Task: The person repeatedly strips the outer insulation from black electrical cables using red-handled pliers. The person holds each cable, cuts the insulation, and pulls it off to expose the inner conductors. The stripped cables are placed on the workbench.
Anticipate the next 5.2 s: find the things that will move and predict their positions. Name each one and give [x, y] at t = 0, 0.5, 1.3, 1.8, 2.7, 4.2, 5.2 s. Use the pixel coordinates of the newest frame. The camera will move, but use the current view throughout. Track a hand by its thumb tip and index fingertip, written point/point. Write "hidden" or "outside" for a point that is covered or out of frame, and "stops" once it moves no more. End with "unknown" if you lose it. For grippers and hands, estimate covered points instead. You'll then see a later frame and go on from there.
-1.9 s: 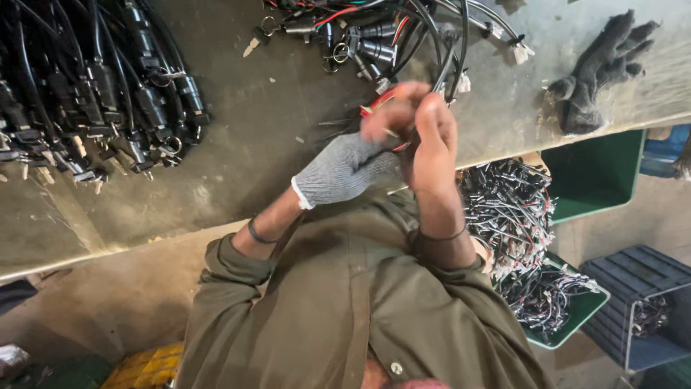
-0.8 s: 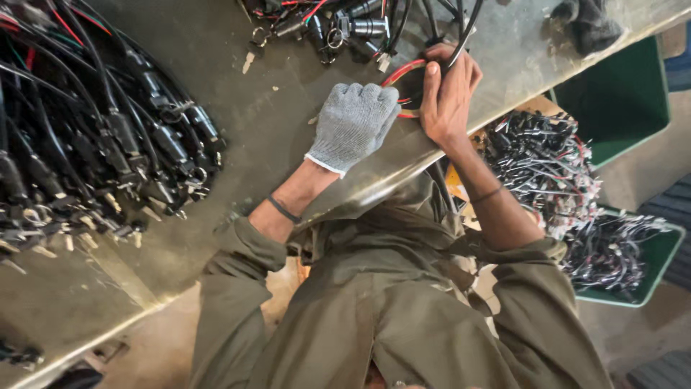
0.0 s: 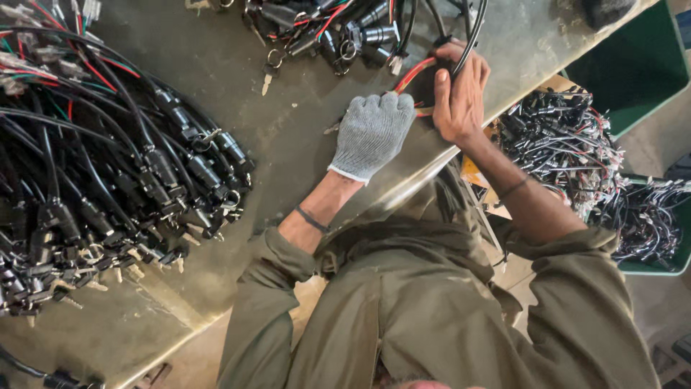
black cable with ignition switch: [464, 54] [469, 49] [512, 15] [400, 81] [509, 25] [330, 112] [333, 110]
left hand: [406, 108]/[396, 111] [409, 101]/[401, 96] [395, 79]/[393, 49] [398, 52]/[416, 50] [437, 85]/[408, 82] [406, 109]/[382, 87] [431, 109]/[419, 83]
right hand: [440, 73]/[443, 52] [438, 68]/[448, 38] [416, 94]/[423, 98] [426, 130]/[415, 114] outside [422, 102]/[411, 60] [417, 121]/[399, 87]

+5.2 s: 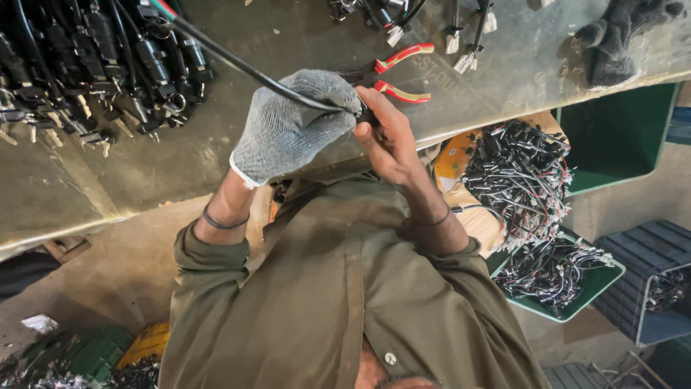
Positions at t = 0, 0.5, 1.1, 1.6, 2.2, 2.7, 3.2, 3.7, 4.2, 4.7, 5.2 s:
red-handled pliers: [384, 76] [384, 76] [384, 76] [384, 76] [390, 73] [369, 115] [372, 108] [376, 113] [379, 117] [362, 60] [377, 52]
black cable with ignition switch: [286, 91] [332, 61] [304, 89] [331, 28] [348, 46] [376, 76] [369, 58] [389, 64] [398, 81] [127, 25] outside
left hand: [353, 123]/[348, 101] [347, 102]/[344, 61] [347, 153]/[359, 137] [355, 99]/[365, 82] [329, 96]/[344, 80] [335, 109]/[349, 80] [357, 132]/[337, 61] [342, 114]/[342, 66] [357, 150]/[363, 87] [181, 68]/[118, 5] [307, 39]/outside
right hand: [354, 125]/[354, 90] [358, 103]/[346, 89] [358, 138]/[330, 125] [366, 98]/[355, 79] [367, 97]/[397, 67] [361, 116]/[367, 96] [359, 118]/[369, 95] [357, 115]/[377, 109] [354, 122]/[363, 105] [345, 79]/[372, 26] unknown

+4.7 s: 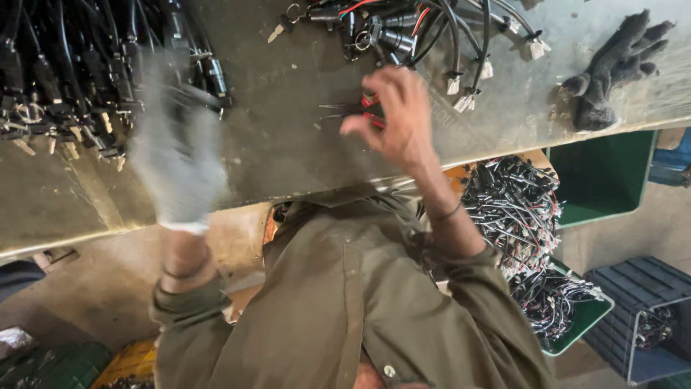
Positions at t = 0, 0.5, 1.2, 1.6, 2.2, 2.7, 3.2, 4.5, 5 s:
black cable with ignition switch: [178, 70] [180, 38] hidden hidden hidden hidden hidden hidden hidden
black cable with ignition switch: hidden hidden [327, 115] [344, 89] [447, 172] [434, 113] [296, 103] [337, 63] [331, 84]
left hand: [214, 104]/[171, 54] [320, 84]/[305, 33] [382, 112]/[396, 107] [335, 92]/[362, 80] [415, 199]/[419, 192] [372, 141]/[377, 135] [349, 114]/[338, 90] [349, 147]/[336, 91] [350, 155]/[363, 129]

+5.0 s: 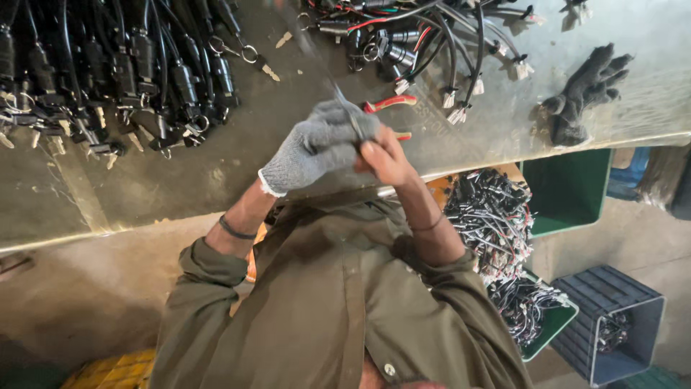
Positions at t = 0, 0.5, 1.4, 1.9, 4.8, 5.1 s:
red-handled pliers: [382, 112] [382, 112] [382, 138] [377, 141] [367, 118] [367, 118]
black cable with ignition switch: [337, 92] [368, 77] [392, 110] [374, 107] hidden hidden
black cable with ignition switch: hidden hidden hidden hidden [351, 137] [338, 130]
left hand: [354, 158]/[368, 134] [370, 125]/[377, 106] [343, 141]/[358, 114] [356, 170]/[346, 112] [357, 120]/[370, 107] [310, 100]/[343, 65]
right hand: [361, 144]/[346, 133] [381, 120]/[378, 110] [364, 147]/[364, 127] [362, 144]/[368, 127] [380, 141]/[383, 122] [357, 152]/[357, 147]

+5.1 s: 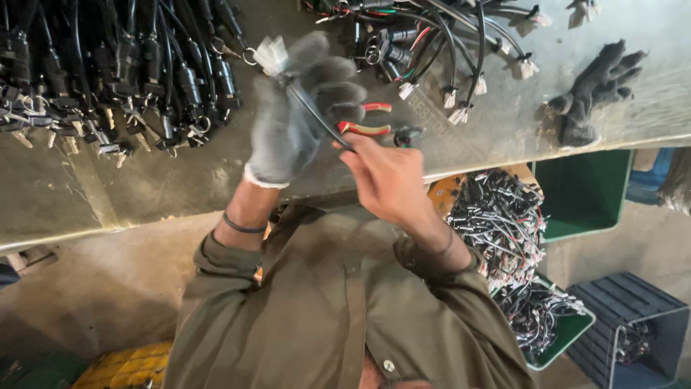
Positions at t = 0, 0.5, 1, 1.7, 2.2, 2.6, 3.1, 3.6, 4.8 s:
red-handled pliers: [360, 119] [360, 119] [360, 119] [360, 119] [360, 119] [360, 119] [360, 119] [360, 119] [380, 145]
black cable with ignition switch: [335, 132] [410, 152] [416, 159] [306, 108] [307, 112] [335, 100] [329, 107] [348, 89] [383, 120]
left hand: [304, 102]/[338, 68] [404, 168]/[401, 128] [373, 175]/[377, 171] [350, 133]/[330, 90] [359, 139]/[341, 97] [347, 132]/[341, 96] [360, 164]/[371, 141] [358, 139]/[363, 114] [344, 145]/[360, 126]
right hand: [354, 153]/[353, 149] [458, 134]/[450, 126] [587, 92]/[530, 105] [376, 132]/[376, 108] [363, 142]/[366, 113] [368, 136]/[358, 118] [366, 152]/[353, 144] [375, 129]/[362, 117] [352, 128]/[381, 127]

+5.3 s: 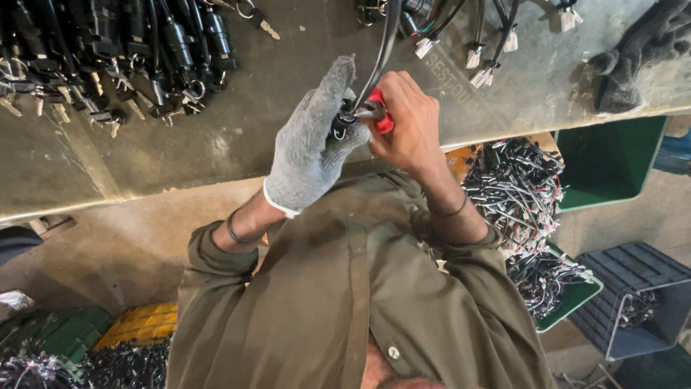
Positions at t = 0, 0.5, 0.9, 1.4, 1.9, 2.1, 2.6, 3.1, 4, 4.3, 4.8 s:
red-handled pliers: [377, 111] [381, 122] [388, 132] [376, 72] [381, 64] stops
black cable with ignition switch: [376, 70] [385, 74] [402, 105] [182, 44] [155, 11] [155, 11] [155, 11] [155, 11] hidden hidden hidden
black cable with ignition switch: hidden hidden hidden hidden hidden [418, 49] [439, 96] [349, 66] [341, 47] [307, 92] [313, 92]
left hand: [362, 131]/[341, 68] [336, 124]/[346, 74] [364, 163]/[371, 102] [223, 80]/[166, 20] [385, 62]/outside [415, 69]/[401, 34] [398, 137]/[398, 101] [355, 90]/[375, 69] [350, 71]/[355, 48] [347, 108]/[338, 72] [368, 124]/[366, 96]
right hand: [368, 119]/[381, 98] [359, 123]/[375, 109] [362, 120]/[373, 110] [372, 74]/[391, 36] unknown

